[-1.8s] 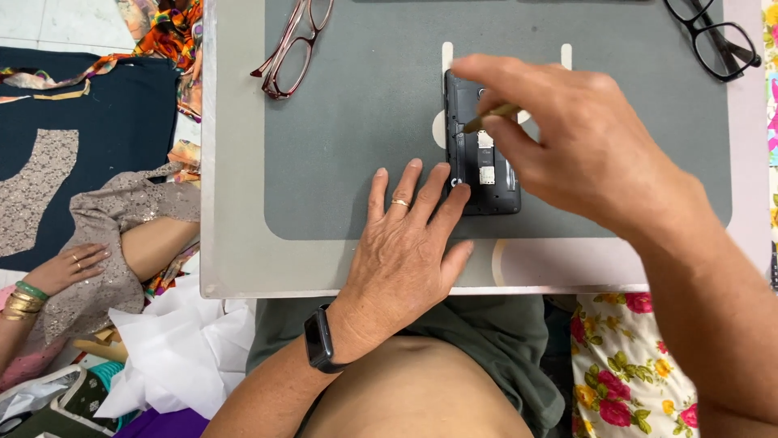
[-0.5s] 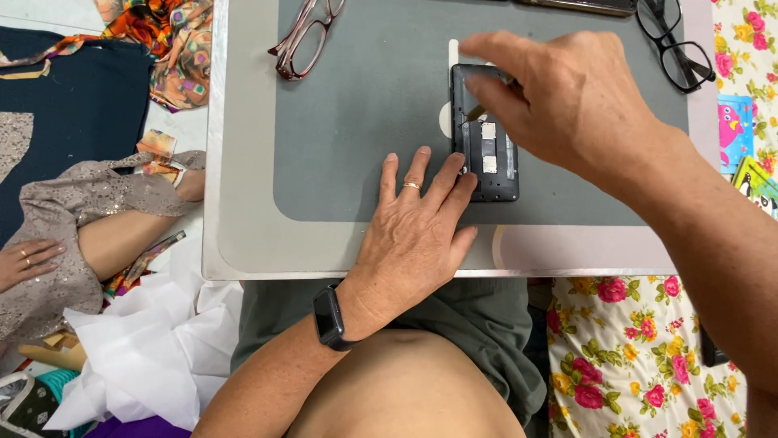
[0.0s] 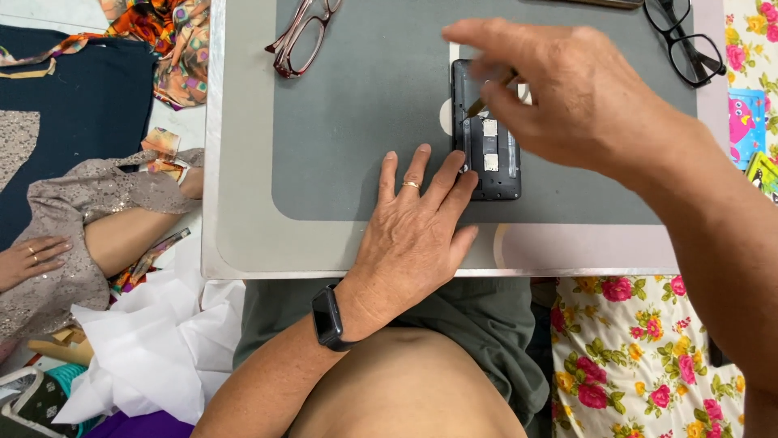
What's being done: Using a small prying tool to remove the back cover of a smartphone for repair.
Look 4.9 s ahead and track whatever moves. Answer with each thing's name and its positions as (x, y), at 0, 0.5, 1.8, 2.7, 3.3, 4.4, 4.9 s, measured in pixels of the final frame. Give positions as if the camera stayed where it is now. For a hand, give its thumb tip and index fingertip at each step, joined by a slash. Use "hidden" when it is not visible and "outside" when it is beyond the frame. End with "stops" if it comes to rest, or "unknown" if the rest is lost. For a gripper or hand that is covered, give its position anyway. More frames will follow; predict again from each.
left hand: (471, 226)/(471, 175) (471, 228)/(471, 176) (471, 229)/(470, 175) (472, 229)/(472, 176) (472, 229)/(471, 175) (462, 234)/(469, 195) (463, 233)/(470, 195)
right hand: (502, 79)/(457, 36) (493, 82)/(460, 50) (500, 74)/(448, 37) (492, 81)/(440, 53) (485, 79)/(447, 42) (518, 80)/(462, 40) (482, 60)/(478, 51)

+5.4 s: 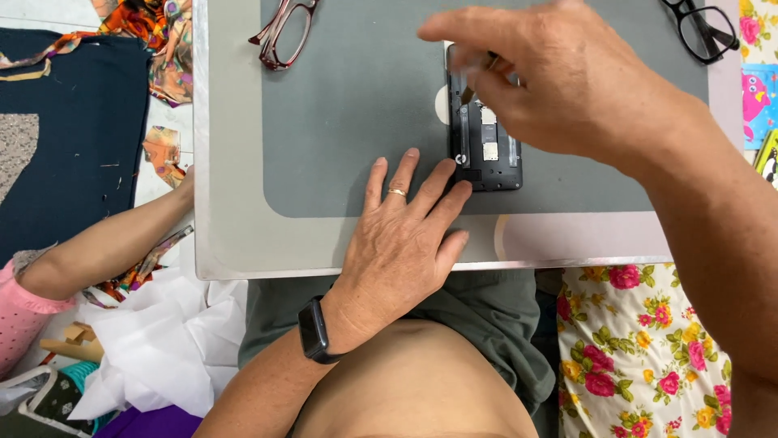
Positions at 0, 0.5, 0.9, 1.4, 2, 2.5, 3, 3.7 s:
left hand: (458, 226)/(465, 188) (488, 262)/(471, 188) (492, 265)/(473, 187) (486, 263)/(471, 186) stops
right hand: (499, 65)/(433, 32) (480, 41)/(465, 25) (489, 44)/(458, 41) (485, 49)/(457, 47) (503, 66)/(465, 48) (494, 55)/(465, 37) (487, 76)/(423, 56) (497, 60)/(450, 47)

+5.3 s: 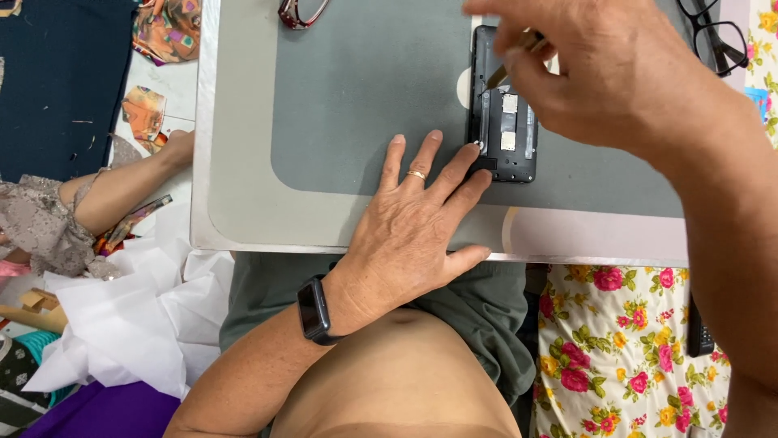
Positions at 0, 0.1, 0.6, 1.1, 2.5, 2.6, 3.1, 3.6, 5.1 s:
right hand: (536, 55)/(472, 20) (534, 55)/(473, 25) (522, 37)/(533, 31) (524, 31)/(494, 24) (528, 34)/(565, 50) (533, 31)/(517, 26) (525, 37)/(507, 27) (530, 43)/(518, 42) (517, 41)/(482, 25)

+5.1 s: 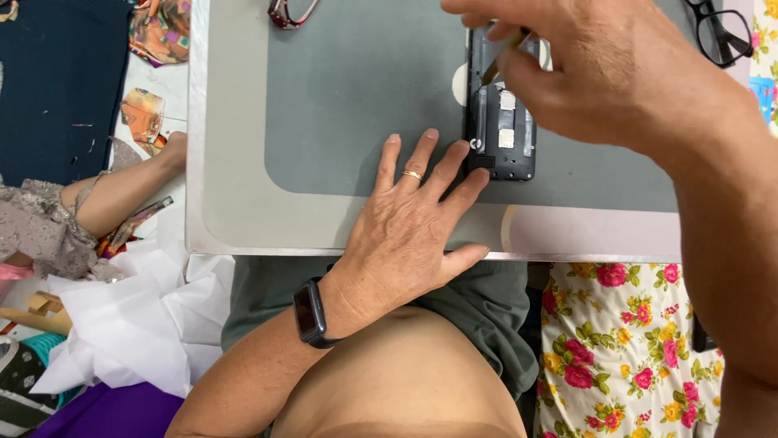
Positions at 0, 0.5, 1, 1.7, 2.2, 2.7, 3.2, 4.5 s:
small brass-colored screwdriver: (502, 58) (507, 60) (509, 61) (512, 61) (508, 65) (509, 61) (510, 63) (516, 66)
right hand: (510, 35)/(474, 19) (525, 34)/(503, 24) unknown

